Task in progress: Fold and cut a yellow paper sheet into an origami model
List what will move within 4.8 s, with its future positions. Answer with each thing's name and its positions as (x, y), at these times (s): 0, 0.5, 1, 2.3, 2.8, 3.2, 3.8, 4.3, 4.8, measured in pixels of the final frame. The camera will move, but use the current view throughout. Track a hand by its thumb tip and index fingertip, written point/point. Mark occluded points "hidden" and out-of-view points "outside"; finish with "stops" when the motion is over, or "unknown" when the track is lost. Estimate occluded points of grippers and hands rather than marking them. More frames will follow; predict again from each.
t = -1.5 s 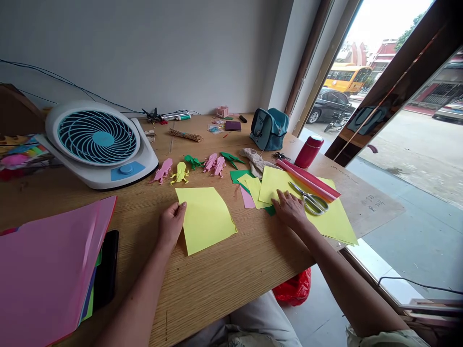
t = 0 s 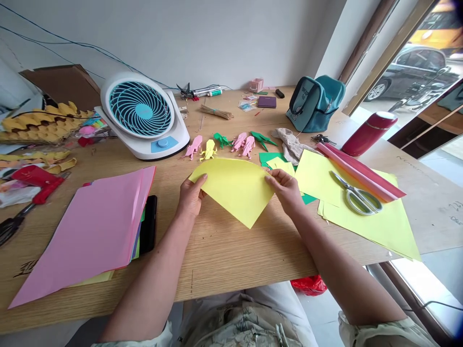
yellow paper sheet: (237, 188) (246, 203) (236, 200) (225, 185) (229, 184) (246, 201) (243, 210) stops
left hand: (209, 175)/(205, 172) (221, 185)/(220, 184) (212, 184)/(211, 187) (202, 182)/(200, 180) (206, 185)/(203, 177) (233, 218)/(239, 190) (234, 232)/(256, 227) (245, 230)/(242, 238) (247, 221)/(239, 224)
right hand: (265, 177)/(267, 178) (272, 175)/(269, 184) (268, 178)/(261, 180) (255, 194)/(253, 177) (250, 200)/(238, 195) (274, 199)/(267, 197) (283, 228)/(273, 216) (279, 233)/(274, 233) (277, 227)/(276, 231)

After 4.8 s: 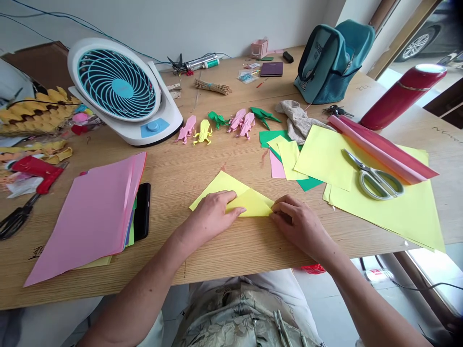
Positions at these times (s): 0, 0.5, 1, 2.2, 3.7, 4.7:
left hand: (240, 209)/(231, 212) (233, 199)/(223, 205) (230, 196)/(227, 202) (231, 203)/(227, 209) (248, 212)/(251, 202) (247, 214)/(253, 203)
right hand: (273, 214)/(273, 218) (278, 207)/(278, 211) (274, 203)/(280, 210) (273, 215)/(282, 221) (254, 219)/(253, 205) (250, 234)/(252, 211)

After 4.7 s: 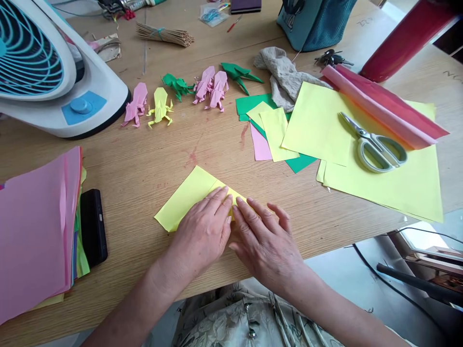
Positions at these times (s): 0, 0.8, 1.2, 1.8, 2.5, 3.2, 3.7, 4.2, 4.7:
yellow paper sheet: (199, 197) (210, 198) stops
left hand: (227, 216)/(234, 199) (244, 208)/(235, 202) (248, 207)/(237, 204) (251, 209)/(236, 204) (252, 208)/(237, 204) (252, 207)/(237, 204) (252, 207)/(237, 204) (253, 208)/(234, 187) (252, 207)/(234, 183)
right hand: (233, 241)/(232, 211) (249, 250)/(245, 229) (251, 252)/(245, 235) (266, 248)/(262, 240) (262, 242)/(260, 234) stops

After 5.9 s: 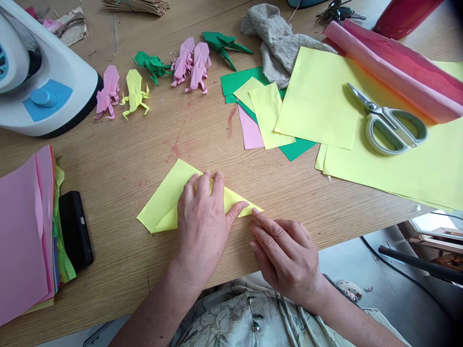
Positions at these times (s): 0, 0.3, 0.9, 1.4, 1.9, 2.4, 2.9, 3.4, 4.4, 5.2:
yellow paper sheet: (188, 197) (188, 196) (187, 197) (185, 197) (180, 198) (180, 201) (180, 202) (181, 200) (186, 200) (188, 200)
left hand: (242, 201)/(225, 176) (240, 200)/(223, 177) (240, 200)/(224, 176) (239, 201)/(224, 177) (240, 200)/(221, 179) (242, 200)/(217, 180) (243, 199)/(217, 182) (241, 199)/(216, 176) unknown
right hand: (256, 242)/(250, 229) (257, 244)/(251, 228) (257, 244)/(252, 235) (259, 241)/(254, 234) (260, 240)/(253, 235) (257, 240)/(252, 227) (257, 238)/(252, 217) (254, 237)/(252, 213) (255, 237)/(252, 213) (259, 240)/(249, 216)

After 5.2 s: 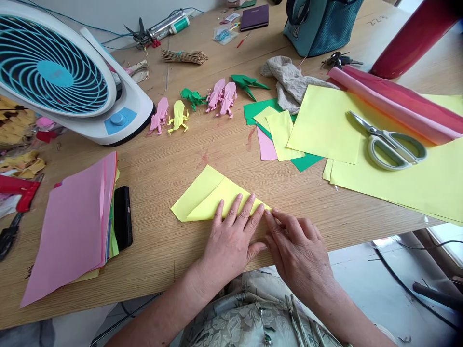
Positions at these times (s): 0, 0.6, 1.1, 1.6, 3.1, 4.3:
left hand: (267, 242)/(264, 206) (268, 241)/(260, 204) (256, 223)/(242, 194) (254, 201)/(236, 193) (226, 208)/(237, 194) (265, 265)/(243, 221)
right hand: (271, 237)/(264, 215) (270, 237)/(266, 217) (271, 234)/(265, 215) (272, 234)/(267, 214) (265, 232)/(262, 208) (249, 206)/(220, 186)

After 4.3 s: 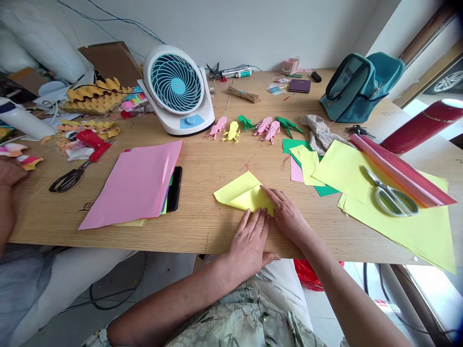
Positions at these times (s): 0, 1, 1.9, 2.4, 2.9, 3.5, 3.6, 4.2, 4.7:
yellow paper sheet: (246, 195) (247, 197) (248, 193) (249, 193) (251, 196) (250, 208) (247, 214) (255, 224) (250, 208)
left hand: (283, 256)/(270, 218) (270, 246)/(247, 212) (264, 229)/(255, 202) (264, 232)/(258, 203) (247, 225)/(235, 198) (224, 221)/(220, 201) (223, 221)/(220, 203) (223, 220)/(234, 214) (252, 192)/(253, 193)
right hand: (276, 209)/(260, 187) (277, 207)/(260, 187) (276, 208)/(260, 187) (260, 222)/(258, 200) (268, 231)/(277, 207) (252, 271)/(251, 241) (258, 269)/(249, 247) (270, 258)/(254, 240) (305, 232)/(299, 211)

